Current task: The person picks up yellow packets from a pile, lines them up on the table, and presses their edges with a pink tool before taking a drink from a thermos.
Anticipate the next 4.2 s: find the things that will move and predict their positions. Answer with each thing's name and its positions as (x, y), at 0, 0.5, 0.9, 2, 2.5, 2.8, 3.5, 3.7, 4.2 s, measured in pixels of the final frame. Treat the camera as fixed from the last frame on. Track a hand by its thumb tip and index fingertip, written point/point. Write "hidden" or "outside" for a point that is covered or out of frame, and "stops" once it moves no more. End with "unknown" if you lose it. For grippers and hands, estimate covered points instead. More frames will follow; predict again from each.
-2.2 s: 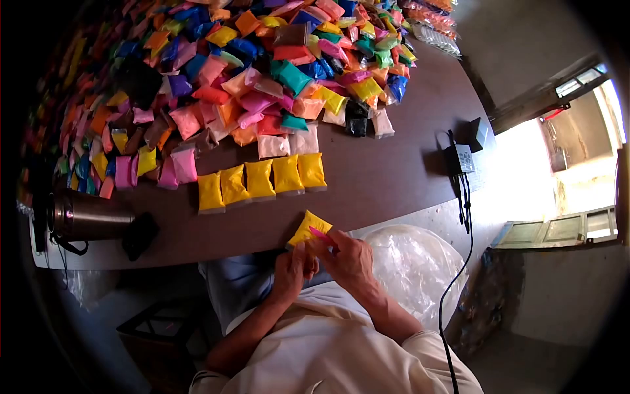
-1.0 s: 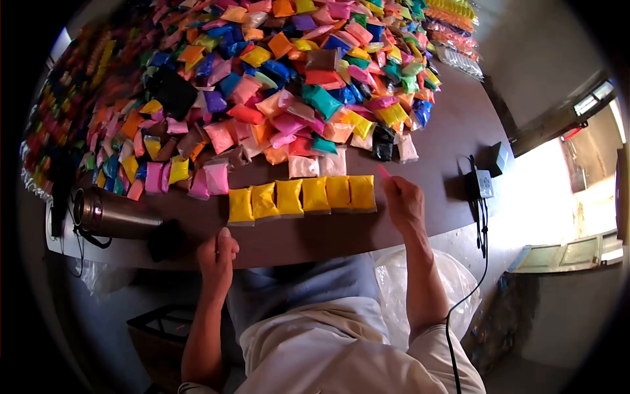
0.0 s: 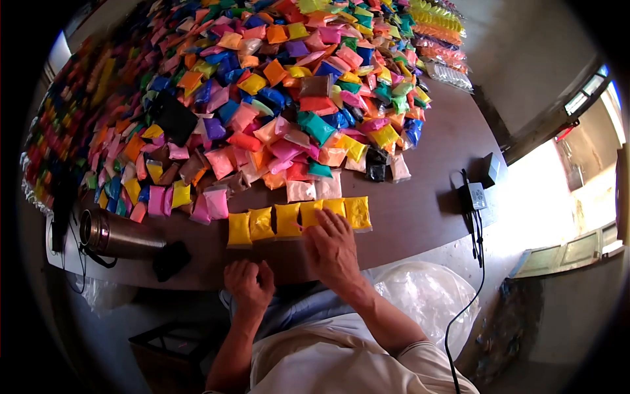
pink plastic tool: hidden hidden (324, 222) hidden hidden hidden (311, 256) (323, 257) (324, 265)
yellow packet: (357, 213) (358, 205) (336, 213) stops
yellow packet: (252, 84) (252, 84) (252, 84) (252, 84) (252, 73) (264, 191) (296, 273) (306, 273) (312, 277)
yellow packet: (335, 209) (332, 213) (314, 219) stops
yellow packet: (311, 214) (294, 222) stops
left hand: (262, 261)/(258, 274) (262, 261)/(258, 274) (262, 261)/(257, 275) (261, 263)/(256, 277) (262, 264)/(256, 275) (260, 267)/(253, 279) (288, 280)/(289, 290) (298, 281)/(304, 295) (307, 284)/(315, 302)
right hand: (305, 235)/(307, 228) (338, 221)/(339, 216) (330, 224)/(334, 221) (230, 148)/(229, 138) (259, 75)/(265, 76) (282, 177)/(278, 189) (307, 262)/(300, 259) (320, 262)/(314, 262) (324, 268)/(324, 263)

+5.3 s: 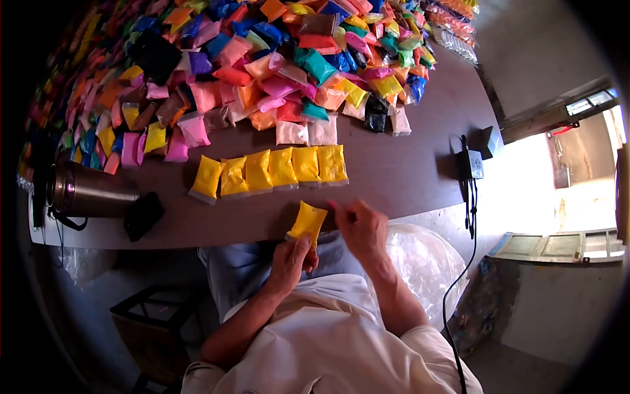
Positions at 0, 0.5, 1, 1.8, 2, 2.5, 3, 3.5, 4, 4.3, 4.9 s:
pink plastic tool: (332, 205) (313, 224) (316, 215) (312, 230) (350, 198) (316, 217) (323, 211) (321, 224) (330, 208) (326, 225) (316, 222)
yellow packet: (308, 223) (307, 227) (308, 233) (310, 228) (312, 228) (310, 238) (304, 222) (310, 227) stops
left hand: (306, 234)/(314, 254) (308, 237)/(312, 255) (307, 241)/(313, 262) (313, 240)/(317, 264) (310, 240)/(315, 263) (316, 248)/(313, 268) (293, 232)/(311, 251) (313, 231)/(322, 247) stops
right hand: (339, 207)/(349, 213) (321, 220)/(332, 223) (327, 217)/(339, 221) (328, 222)/(338, 224) (353, 204)/(360, 202) (319, 224)/(326, 218) (328, 218)/(324, 211) (335, 221)/(339, 223) (340, 209)/(347, 212) (337, 222)/(339, 221) (324, 221)/(332, 223)

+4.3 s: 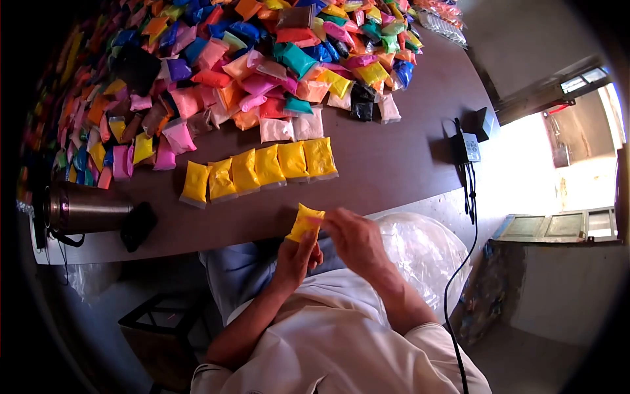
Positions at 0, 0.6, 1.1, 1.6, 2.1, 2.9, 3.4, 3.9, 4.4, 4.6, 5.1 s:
pink plastic tool: (316, 221) (306, 219) (318, 207) (304, 222) (310, 204) (321, 201) (304, 218) (308, 222) (372, 165) (378, 139) (383, 141)
left hand: (310, 229)/(315, 248) (308, 231)/(316, 246) (311, 227)/(316, 255) (308, 230)/(310, 255) (307, 224)/(309, 255) (306, 230)/(309, 259) (307, 231)/(302, 261) (306, 232)/(305, 265) (307, 234)/(303, 263) (305, 233)/(302, 262) (297, 231)/(302, 259)
right hand: (327, 217)/(329, 215) (315, 217)/(323, 219) (327, 206)/(334, 208) (318, 213)/(329, 216) (319, 203)/(328, 206) (329, 203)/(338, 206) (311, 213)/(327, 214) (315, 218)/(332, 218) (381, 170)/(380, 170) (388, 138)/(391, 138) (320, 237)/(315, 243)

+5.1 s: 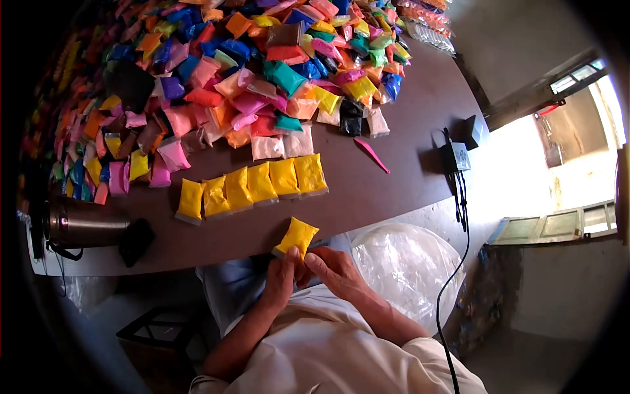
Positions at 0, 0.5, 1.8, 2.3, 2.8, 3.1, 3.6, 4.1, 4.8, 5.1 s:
yellow packet: (297, 237) (299, 254) (305, 261) (307, 257) (315, 264) (318, 267) (317, 267) (325, 266) (317, 267) (317, 268)
left hand: (290, 246)/(296, 272) (298, 268)/(305, 287) (306, 274)/(308, 290) (309, 272)/(309, 289) (318, 279)/(312, 297) (318, 283)/(311, 297) (314, 281)/(311, 302) (302, 277)/(302, 298) (314, 281)/(314, 299) (319, 283)/(315, 300)
right hand: (312, 251)/(308, 257) (303, 252)/(298, 249) (308, 262)/(300, 260) (311, 262)/(304, 255) (318, 259)/(311, 252) (318, 262)/(310, 255) (322, 263)/(302, 252) (320, 271)/(317, 261) (320, 262)/(315, 258) (319, 261)/(312, 258)

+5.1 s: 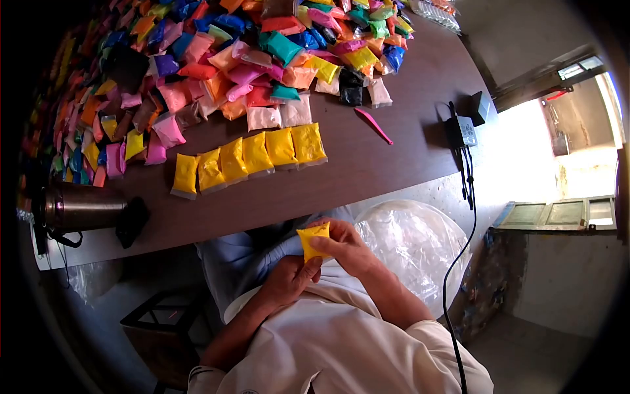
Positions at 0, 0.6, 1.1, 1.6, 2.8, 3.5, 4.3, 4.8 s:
yellow packet: (315, 242) (314, 243) (315, 247) (311, 249) (313, 243) (311, 242) (334, 138) (335, 136)
left hand: (318, 258)/(314, 277) (315, 259)/(311, 278) (313, 260)/(313, 281) (305, 254)/(312, 268) (310, 257)/(310, 268) (312, 256)/(307, 271) (280, 233)/(277, 253) (271, 230)/(270, 247)
right hand: (316, 234)/(310, 231) (316, 233)/(305, 231) (324, 241)/(303, 230) (307, 244)/(307, 240) (313, 242)/(304, 240) (316, 242)/(309, 239) (337, 133)/(351, 118) (344, 127)/(347, 126)

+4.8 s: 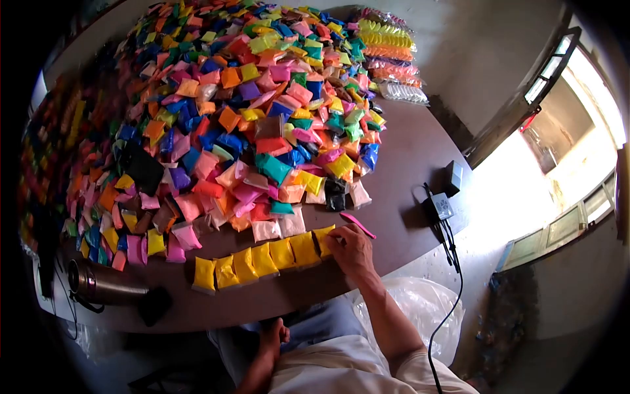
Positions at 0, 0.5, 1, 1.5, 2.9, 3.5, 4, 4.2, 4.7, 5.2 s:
yellow packet: (301, 112) (301, 112) (299, 120) (328, 204) (306, 320) (307, 324) (306, 323) (312, 322) stops
left hand: (280, 317)/(280, 331) (274, 320)/(276, 332) (272, 320)/(275, 333) (278, 321)/(278, 333) (301, 330)/(314, 342) (292, 326)/(308, 341) (296, 326)/(310, 331) (301, 328)/(314, 332) (312, 332)/(317, 341) (316, 335)/(318, 340)
right hand: (331, 233)/(334, 231) (309, 142)/(306, 132) (296, 118)/(297, 109) (332, 201)/(333, 180) (309, 315)/(303, 316) (311, 325)/(302, 317) (308, 322)/(305, 318) (312, 321)/(305, 318) (312, 318)/(307, 318) (314, 317)/(310, 322)

